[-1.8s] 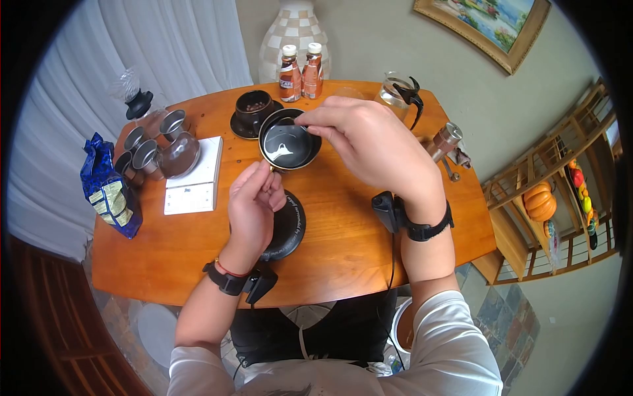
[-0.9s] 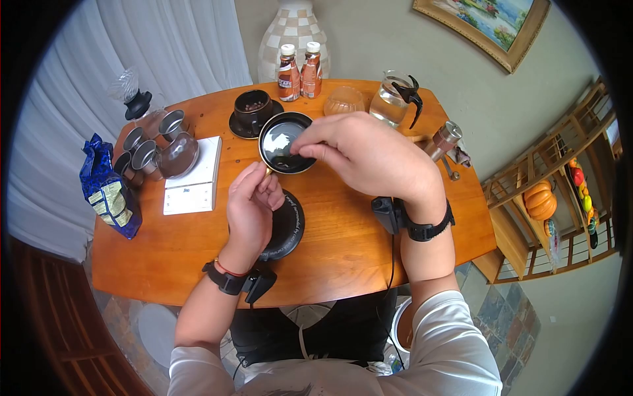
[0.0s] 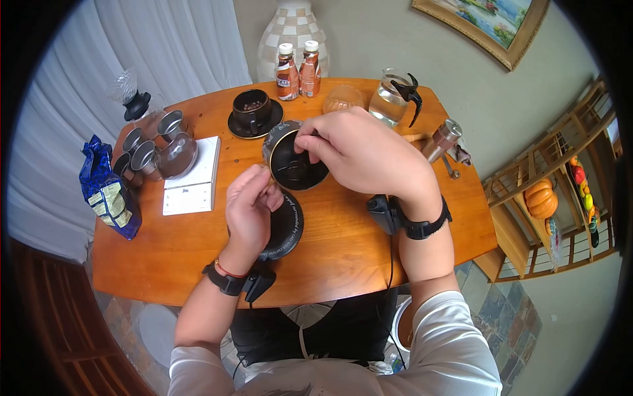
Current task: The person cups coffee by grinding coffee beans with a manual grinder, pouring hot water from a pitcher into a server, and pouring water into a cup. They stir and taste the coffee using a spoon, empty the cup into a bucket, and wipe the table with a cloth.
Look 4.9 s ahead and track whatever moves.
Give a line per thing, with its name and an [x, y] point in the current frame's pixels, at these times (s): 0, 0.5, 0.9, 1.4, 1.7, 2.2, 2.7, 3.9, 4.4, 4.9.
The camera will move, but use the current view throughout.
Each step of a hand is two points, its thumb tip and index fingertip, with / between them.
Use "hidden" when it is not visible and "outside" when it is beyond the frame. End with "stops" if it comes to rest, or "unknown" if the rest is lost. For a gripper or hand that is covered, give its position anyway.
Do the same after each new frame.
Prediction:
black cup with gold rim and handle: [296, 157] [300, 157] [298, 154] [298, 156] [293, 155] [294, 156] [299, 157] [289, 148] [255, 131] [236, 128]
gold spoon with black handle: [296, 156] [302, 135] [317, 131] [314, 143] [292, 148] [292, 148] [300, 147] [303, 147] [289, 140] [287, 124]
left hand: [261, 168]/[259, 191] [261, 164]/[262, 186] [260, 163]/[262, 183] [260, 165]/[261, 185] [258, 164]/[260, 184] [260, 162]/[261, 184] [267, 158]/[267, 189] [258, 154]/[260, 183] [225, 147]/[232, 173] [209, 144]/[218, 167]
right hand: [310, 141]/[311, 145] [308, 109]/[305, 130] [317, 99]/[319, 123] [314, 125]/[319, 135] [297, 136]/[299, 145] [299, 138]/[296, 144] [307, 130]/[308, 138] [309, 142]/[305, 146] [323, 146]/[305, 138] [321, 134]/[320, 133]

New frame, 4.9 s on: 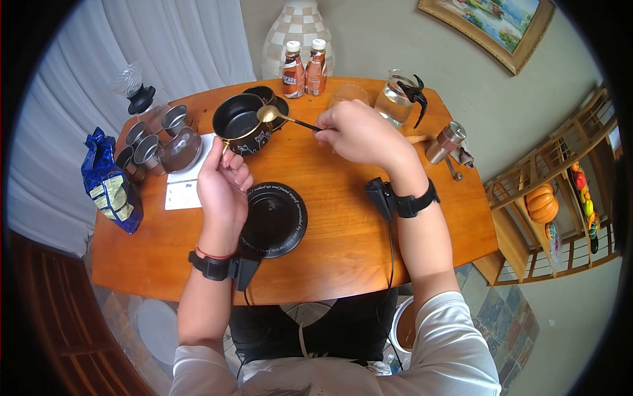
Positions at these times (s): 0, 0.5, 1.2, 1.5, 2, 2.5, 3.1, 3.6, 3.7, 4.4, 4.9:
black cup with gold rim and handle: [242, 124] [229, 121] [232, 121] [233, 122] [249, 187] [259, 219] [262, 219] [262, 217] [260, 218] [435, 283] [450, 338]
gold spoon with black handle: [294, 121] [298, 132] [287, 135] stops
left hand: [214, 138]/[223, 162] [204, 137]/[215, 160] [209, 137]/[218, 161] [211, 137]/[221, 160] [227, 197]/[236, 221] [241, 230]/[252, 253] [222, 243]/[232, 256] [182, 252]/[189, 270] [183, 253]/[189, 271] [187, 256]/[192, 272] [187, 255]/[195, 266]
right hand: [327, 132]/[326, 131] [309, 143]/[319, 154] [295, 149]/[314, 158] [299, 149]/[317, 156] [386, 268]/[396, 275] [416, 267]/[412, 280] [301, 276]/[293, 268] [265, 238]/[253, 250] [268, 239]/[256, 254] [433, 316]/[416, 308] [445, 345]/[440, 350]

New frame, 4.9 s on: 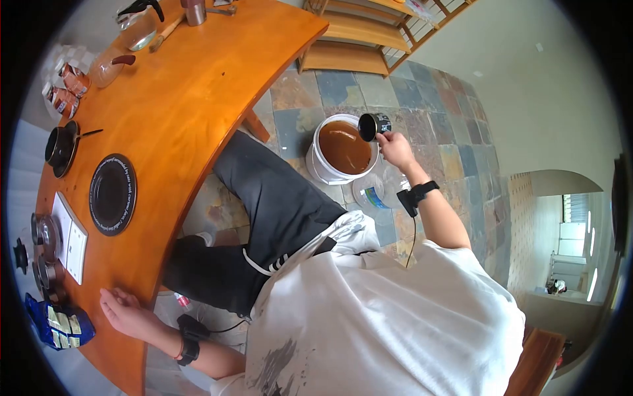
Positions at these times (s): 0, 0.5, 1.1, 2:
black cup with gold rim and handle: [374, 126] [379, 131] [382, 133] [240, 104]
right hand: [377, 134]/[378, 143] [378, 144]/[383, 148] [379, 141]/[383, 147] [278, 117]/[281, 145]

